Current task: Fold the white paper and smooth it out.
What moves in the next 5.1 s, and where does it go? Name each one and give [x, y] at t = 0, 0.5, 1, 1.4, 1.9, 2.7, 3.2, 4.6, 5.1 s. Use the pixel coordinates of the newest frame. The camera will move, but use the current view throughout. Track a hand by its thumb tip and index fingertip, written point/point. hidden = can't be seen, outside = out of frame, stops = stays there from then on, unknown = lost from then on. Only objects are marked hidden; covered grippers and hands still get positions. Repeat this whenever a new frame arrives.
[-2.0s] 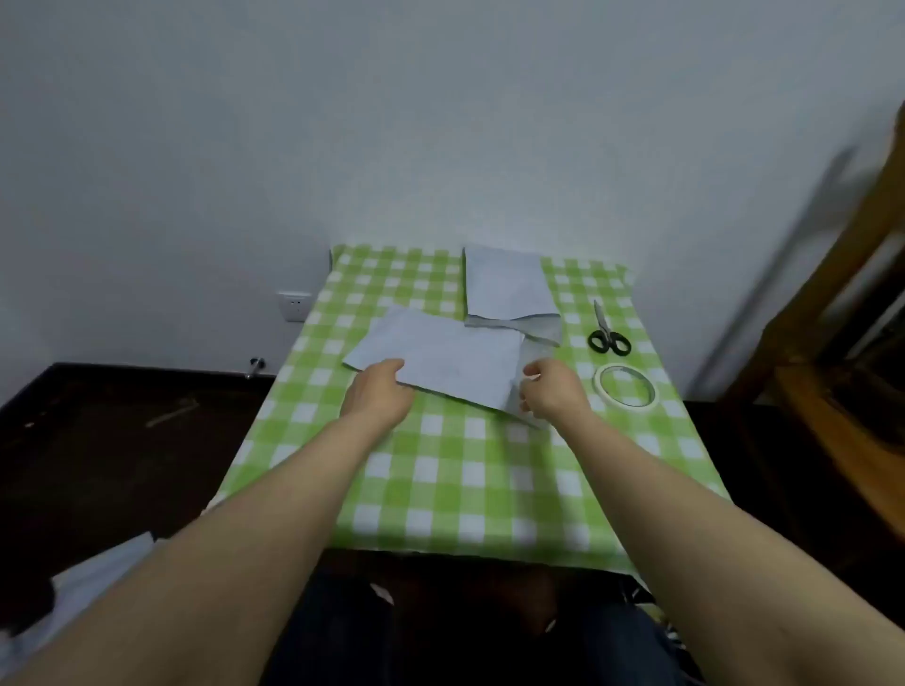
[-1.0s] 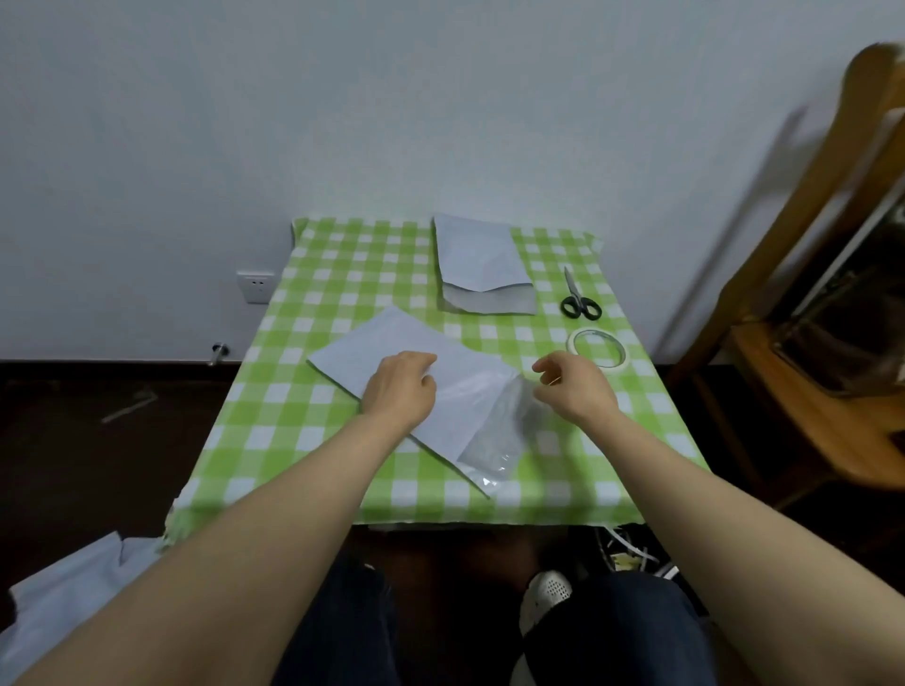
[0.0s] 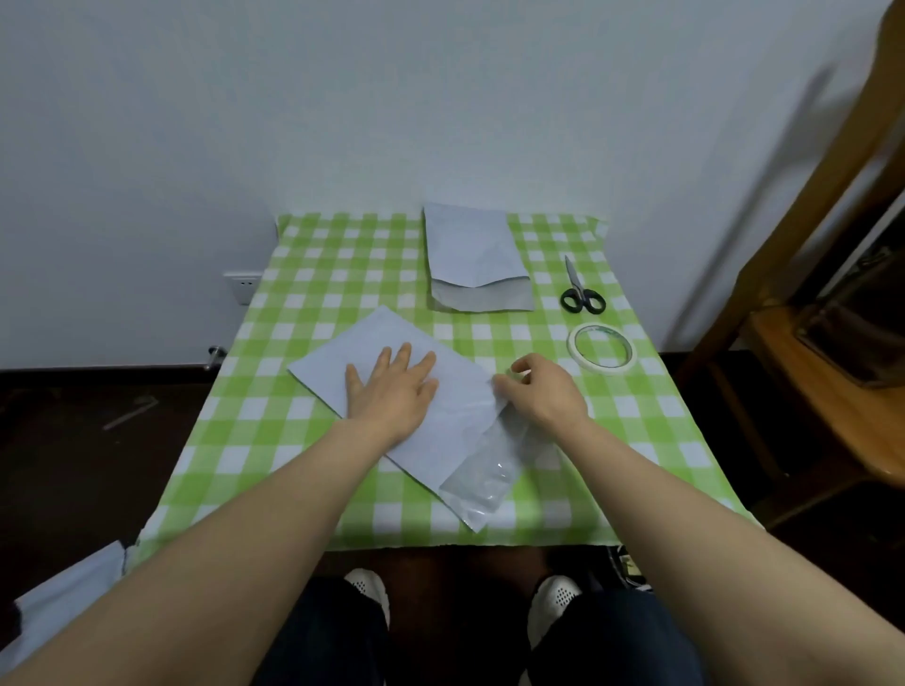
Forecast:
white paper envelope with gray flap: [421, 407] [414, 416] [401, 430] [405, 438] [409, 440] [418, 436] [399, 410] [405, 443] [409, 446]
left hand: [431, 376]/[429, 349] [416, 400]/[406, 361] [420, 432]/[415, 387] [409, 448]/[406, 397] [347, 513]/[385, 452] [361, 490]/[397, 457] [350, 430]/[311, 467] [408, 449]/[408, 396] [433, 474]/[431, 425]
right hand: [502, 378]/[511, 370] [499, 400]/[486, 389] [457, 384]/[472, 413] [475, 417]/[472, 394] [510, 449]/[463, 434] [491, 463]/[469, 444] [462, 403]/[484, 432] [471, 427]/[472, 414] [464, 386]/[482, 375]

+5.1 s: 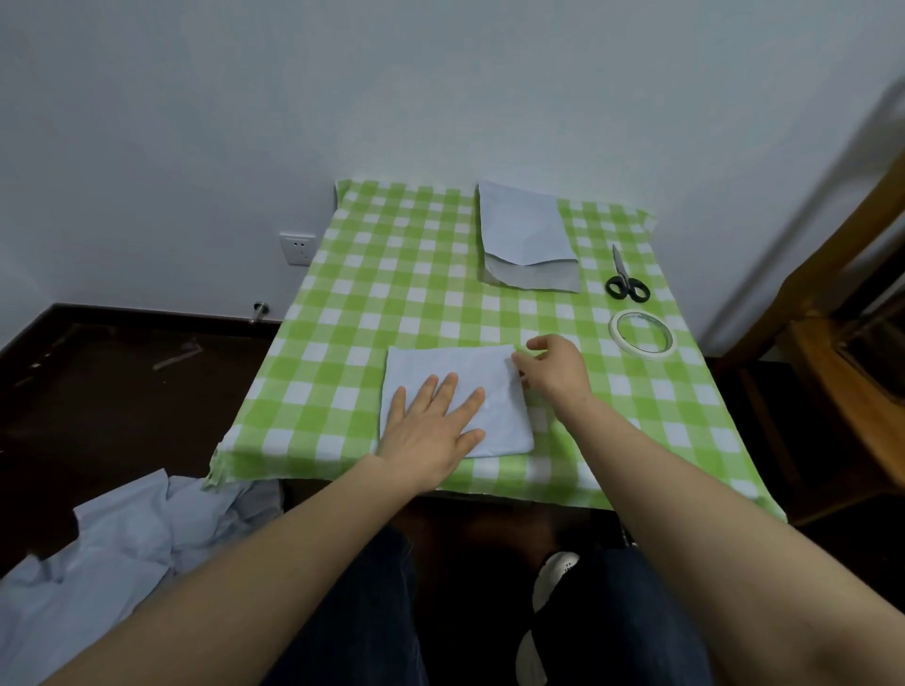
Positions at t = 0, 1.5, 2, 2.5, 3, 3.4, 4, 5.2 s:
white paper envelope with gray flap: [457, 400] [461, 402] [462, 405] [463, 405] [485, 393] [482, 392] [476, 401] [475, 406]
left hand: [479, 426]/[480, 383] [493, 324]/[483, 330] [492, 329]/[483, 338] [492, 331]/[480, 341] [434, 345]/[428, 335] [423, 342]/[411, 339] [421, 342]/[405, 345] [505, 396]/[497, 361]
right hand: [512, 351]/[528, 344] [502, 333]/[506, 328] [511, 309]/[507, 324] [507, 329]/[512, 333] [538, 327]/[541, 332] [538, 330]/[539, 335] [527, 337]/[526, 346] [526, 352]/[524, 359]

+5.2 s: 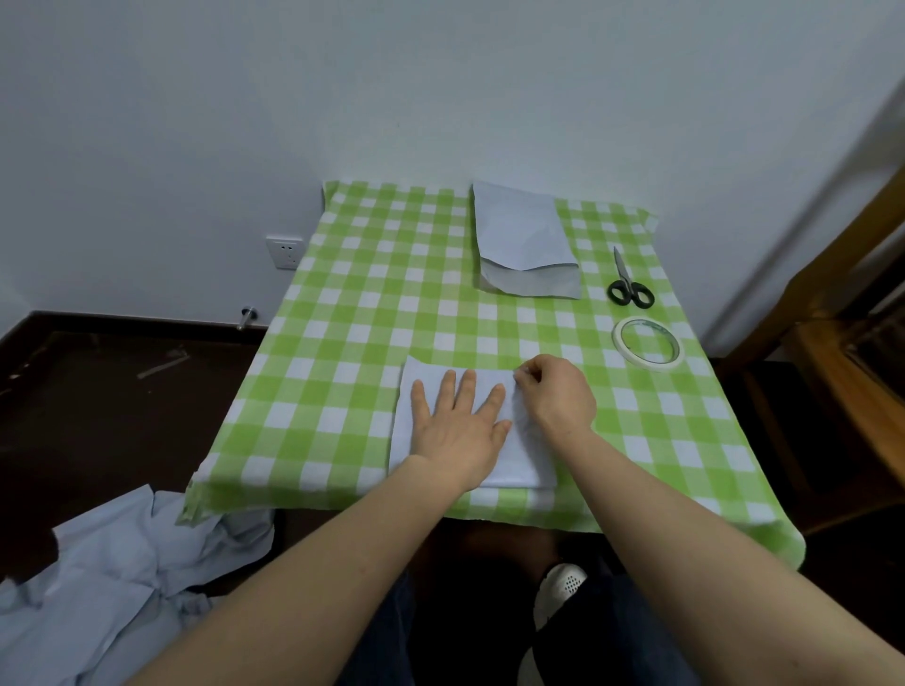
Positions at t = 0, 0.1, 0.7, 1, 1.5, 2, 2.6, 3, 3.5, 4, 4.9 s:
left hand: [504, 416]/[495, 376] [505, 415]/[498, 376] [494, 440]/[486, 374] [467, 402]/[463, 366] [467, 405]/[460, 364] stops
right hand: [526, 366]/[523, 373] [525, 366]/[524, 374] [484, 379]/[490, 365] [483, 397]/[485, 382] [479, 407]/[486, 373] [477, 405]/[485, 370] [482, 417]/[485, 370] stops

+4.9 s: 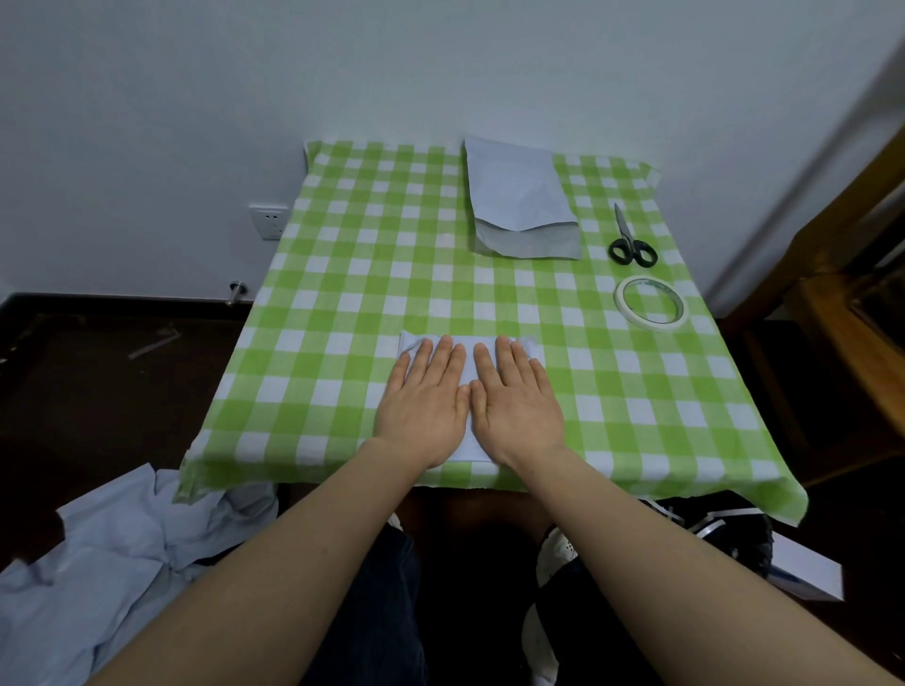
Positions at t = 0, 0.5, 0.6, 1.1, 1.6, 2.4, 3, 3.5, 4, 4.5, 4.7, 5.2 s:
left hand: [463, 379]/[455, 336] [463, 378]/[455, 336] [463, 379]/[455, 335] [463, 380]/[456, 336] [429, 354]/[406, 312] [465, 385]/[447, 336] [451, 369]/[441, 326] [485, 395]/[469, 349] [473, 397]/[461, 351] [471, 401]/[461, 351] [468, 406]/[458, 354] [437, 410]/[428, 356]
right hand: [480, 383]/[481, 339] [479, 380]/[482, 340] [475, 379]/[481, 339] [476, 379]/[482, 340] [475, 378]/[484, 339] [477, 378]/[487, 338] [486, 368]/[494, 332] [493, 367]/[500, 329] [482, 393]/[488, 357] [495, 403]/[505, 384] [510, 403]/[518, 393] [509, 413]/[513, 369]

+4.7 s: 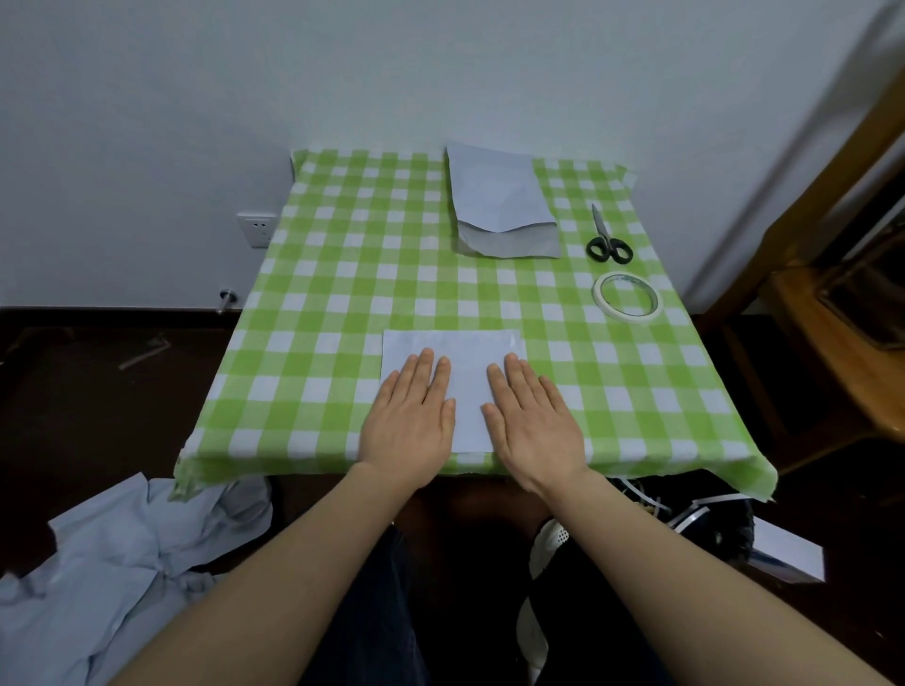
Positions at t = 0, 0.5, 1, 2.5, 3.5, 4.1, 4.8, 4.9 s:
left hand: [452, 397]/[442, 349] [422, 401]/[414, 352] [454, 358]/[446, 320] [450, 370]/[432, 328] [444, 383]/[432, 341] [452, 356]/[438, 323] [457, 369]/[449, 330] [456, 369]/[449, 329]
right hand: [493, 394]/[502, 386] [492, 402]/[496, 363] [469, 356]/[472, 327] [466, 368]/[477, 330] [458, 387]/[471, 349] [473, 358]/[481, 329] [471, 365]/[475, 330] [472, 365]/[475, 330]

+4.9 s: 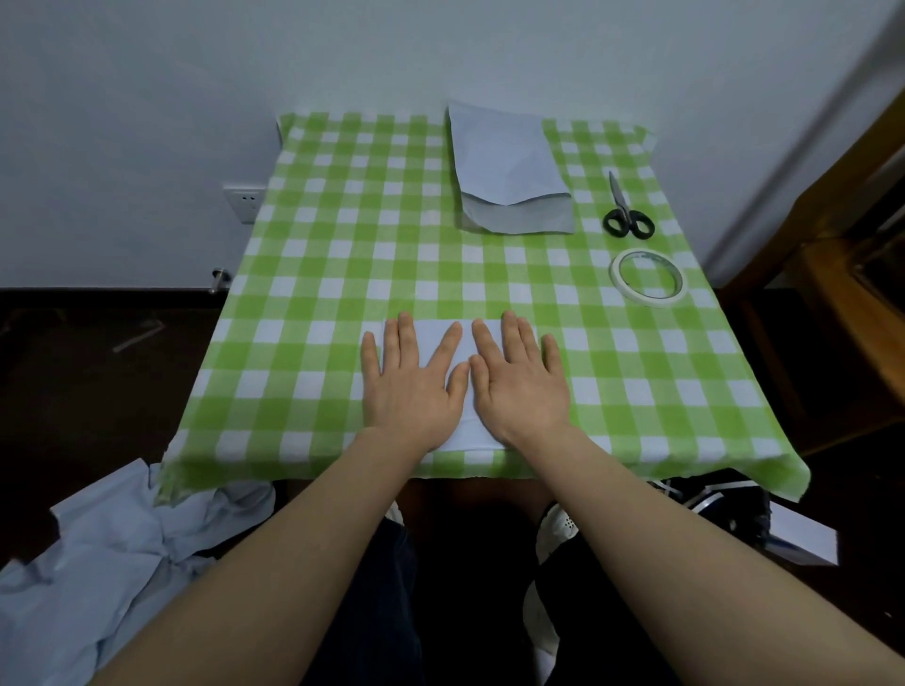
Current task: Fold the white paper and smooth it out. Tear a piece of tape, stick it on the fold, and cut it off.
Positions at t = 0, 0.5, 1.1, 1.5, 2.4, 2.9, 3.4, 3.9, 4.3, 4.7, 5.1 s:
roll of white tape: [649, 276] [649, 276] [649, 276] [649, 276] [649, 276] [649, 276] [649, 276] [649, 276] [651, 274] [626, 278] [530, 310]
left hand: [462, 360]/[453, 316] [458, 361]/[432, 313] [473, 354]/[445, 306] [490, 334]/[480, 288] [480, 333]/[482, 327] [434, 356]/[464, 332] [423, 384]/[474, 340] [395, 387]/[413, 335] [508, 352]/[507, 329] [528, 343]/[523, 315] [519, 297]/[534, 299]
right hand: [479, 357]/[482, 316] [479, 356]/[482, 316] [533, 331]/[539, 297] [598, 291]/[596, 271] [506, 350]/[506, 289] [517, 361]/[495, 349] [495, 400]/[468, 356] [543, 380]/[544, 376] [645, 323]/[645, 288] [642, 300]/[629, 295] [533, 357]/[531, 340]

